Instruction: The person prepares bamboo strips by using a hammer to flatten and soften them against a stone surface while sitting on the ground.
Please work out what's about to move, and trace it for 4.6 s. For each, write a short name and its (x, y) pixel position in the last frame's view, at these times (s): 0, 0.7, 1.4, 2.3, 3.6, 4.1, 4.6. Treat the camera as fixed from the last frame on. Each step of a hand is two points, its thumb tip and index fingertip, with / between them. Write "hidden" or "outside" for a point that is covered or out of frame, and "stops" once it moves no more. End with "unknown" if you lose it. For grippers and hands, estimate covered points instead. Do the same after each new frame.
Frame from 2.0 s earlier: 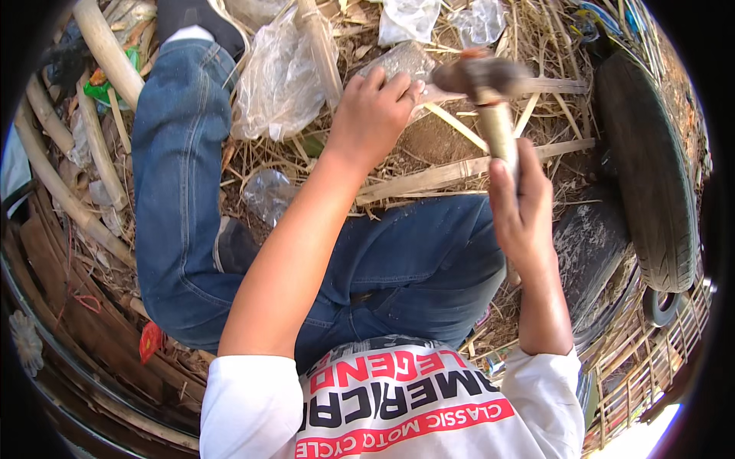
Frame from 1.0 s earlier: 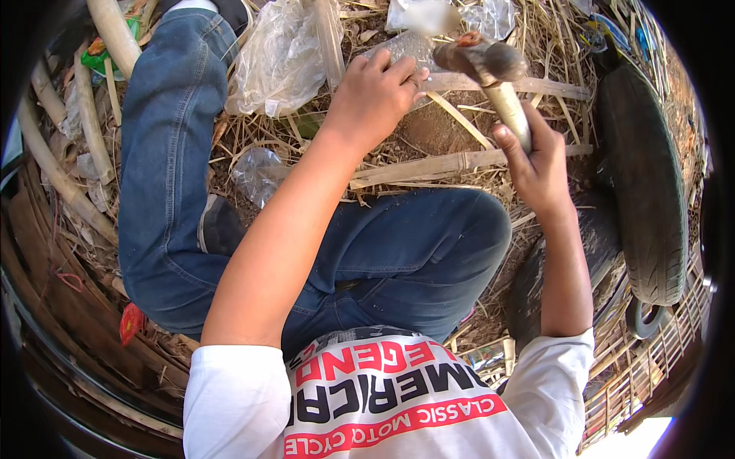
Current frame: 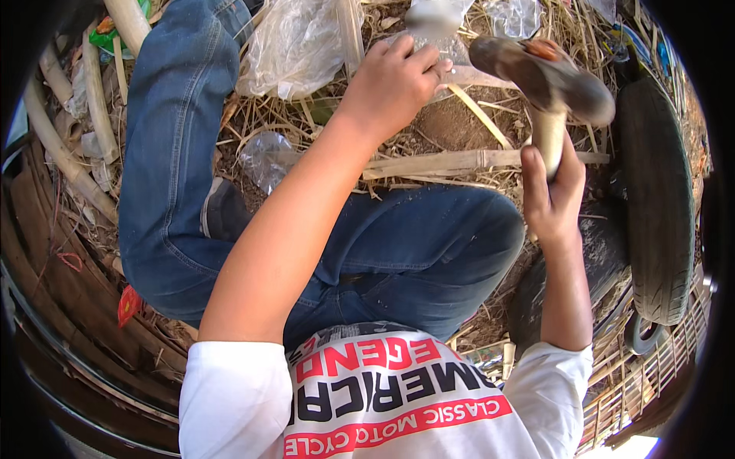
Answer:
hammer with a pale handle: (548, 129) (529, 120) (520, 126) (536, 248) hidden hidden hidden
left hand: (437, 87)/(429, 75) (433, 89)/(426, 76) (434, 94)/(434, 75) (433, 78)/(443, 57) (433, 126)/(421, 36) (433, 124)/(423, 36) unknown
right hand: (517, 139)/(526, 132) (512, 139)/(521, 141) (511, 140)/(518, 127) (532, 244)/(524, 248) (444, 62)/(451, 69) (448, 66)/(453, 68) (455, 61)/(458, 62)

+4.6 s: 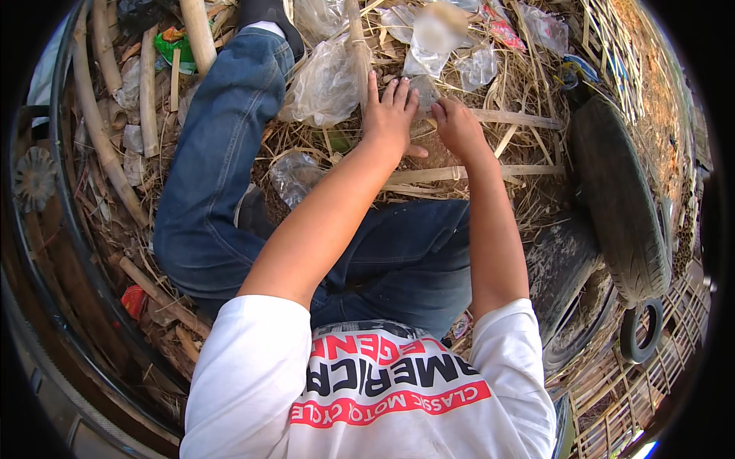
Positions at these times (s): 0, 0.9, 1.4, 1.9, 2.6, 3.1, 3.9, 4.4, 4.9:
right hand: (435, 105)/(437, 107) (437, 108)/(438, 97) (445, 106)/(443, 99) (527, 263)/(530, 255) (468, 307)/(471, 303) (456, 272)/(465, 269) (457, 274)/(465, 269) (456, 270)/(462, 270) (476, 275)/(478, 275)

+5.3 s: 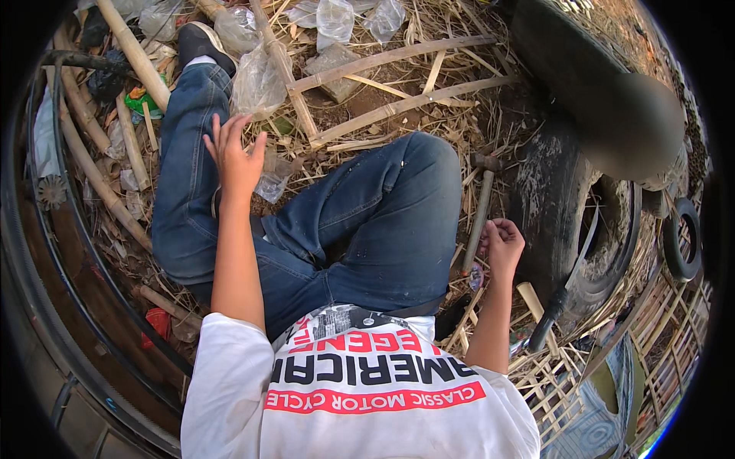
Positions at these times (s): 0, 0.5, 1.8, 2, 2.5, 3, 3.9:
small metal nail: hidden (437, 101) (348, 71) (349, 71) (349, 73) (347, 73) (343, 79)
left hand: (263, 135)/(250, 116) (338, 92)/(332, 66) (347, 92)/(341, 67) (348, 91)/(340, 68) (348, 89)/(340, 70) (347, 82)/(341, 72) (343, 81)/(338, 81)
right hand: (488, 221)/(491, 222) (441, 107)/(442, 98) (352, 75)/(353, 68) (353, 76)/(354, 68) (357, 79)/(353, 70) (359, 81)/(347, 68) (372, 95)/(379, 91)

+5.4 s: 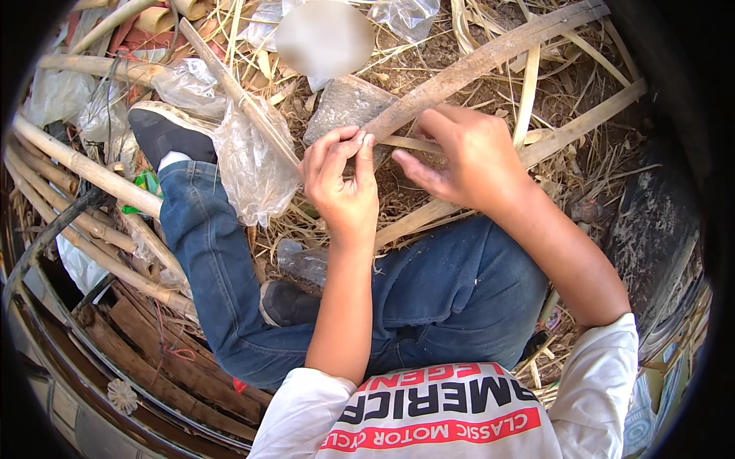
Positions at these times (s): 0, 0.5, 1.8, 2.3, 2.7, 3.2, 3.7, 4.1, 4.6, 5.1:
left hand: (366, 138)/(358, 145) (368, 136)/(363, 139) (376, 137)/(367, 140) (374, 133)/(364, 144) (372, 133)/(361, 142) (371, 131)/(362, 138) (376, 131)/(365, 139) (371, 127)/(361, 138) (368, 119)/(357, 128) (370, 119)/(359, 122)
right hand: (411, 151)/(432, 136) (402, 142)/(395, 118) (377, 144)/(396, 116) (414, 143)/(407, 125) (411, 147)/(412, 129) (414, 145)/(410, 128) (410, 151)/(408, 126) (439, 127)/(446, 102) (563, 265)/(581, 258) (566, 254)/(573, 249)

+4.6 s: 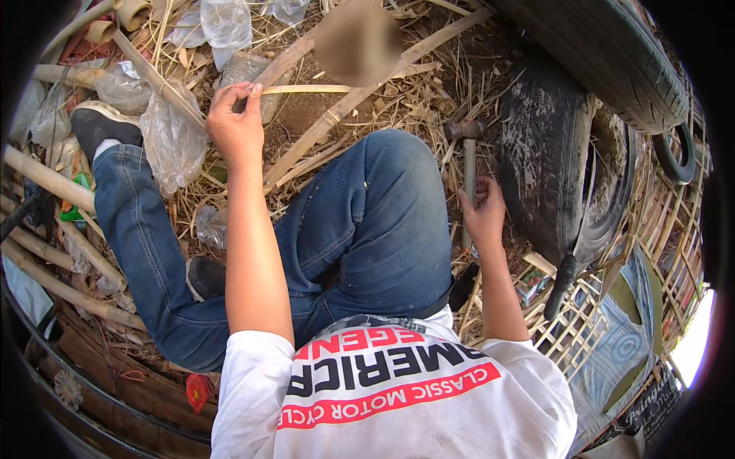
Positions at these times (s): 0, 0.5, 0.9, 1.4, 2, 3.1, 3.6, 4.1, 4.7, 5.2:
hammer with a pale handle: (470, 172) (476, 166) (502, 143) (310, 108) (307, 109) (313, 99) (340, 67) (317, 79) (319, 74) (303, 74)
left hand: (258, 87)/(251, 95) (260, 87)/(252, 91) (269, 85)/(263, 87) (271, 88)/(264, 88) (272, 87)/(264, 85) (274, 80)/(268, 84) (271, 80)/(258, 77) (268, 88)/(234, 74) (273, 87)/(239, 73) (273, 82)/(237, 77)
right hand: (465, 189)/(481, 178) (468, 185)/(476, 180) (482, 178)/(505, 152) (336, 149)/(321, 109) (330, 145)/(315, 112) (336, 142)/(324, 110) (344, 103)/(357, 91) (330, 103)/(361, 99) (329, 98)/(358, 95) (310, 107)/(348, 101)

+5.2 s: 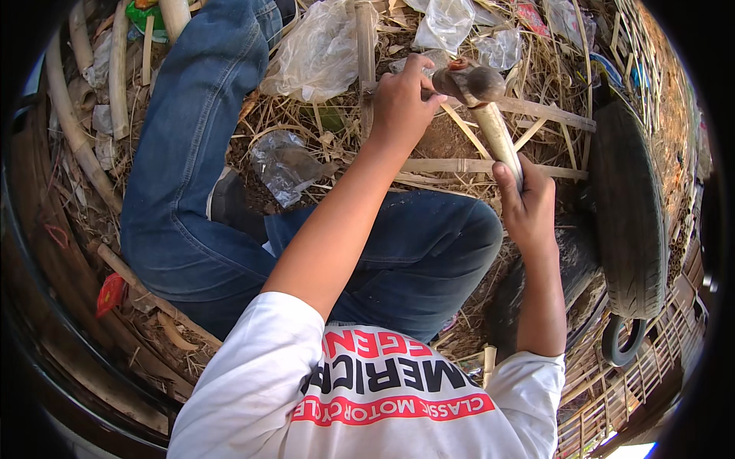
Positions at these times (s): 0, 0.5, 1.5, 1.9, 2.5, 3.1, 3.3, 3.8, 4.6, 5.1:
hammer with a pale handle: (494, 131) (492, 134) (494, 122) (473, 79) (466, 79) (468, 78) (488, 85) (499, 144) (482, 134) (494, 134)
left hand: (441, 98)/(429, 69) (436, 97)/(429, 81) (437, 102)/(428, 86) (439, 104)/(432, 86) (438, 97)/(432, 86) (439, 97)/(428, 85) (439, 98)/(428, 84) (432, 102)/(423, 90) (435, 102)/(430, 85) (438, 101)/(433, 91)
right hand: (491, 162)/(501, 175) (491, 160)/(497, 177) (476, 146)/(485, 156) (447, 99)/(470, 110) (438, 98)/(454, 103) (445, 91)/(460, 108) (472, 94)/(478, 119) (499, 169)/(499, 184) (486, 158)/(496, 177) (496, 161)/(503, 183)

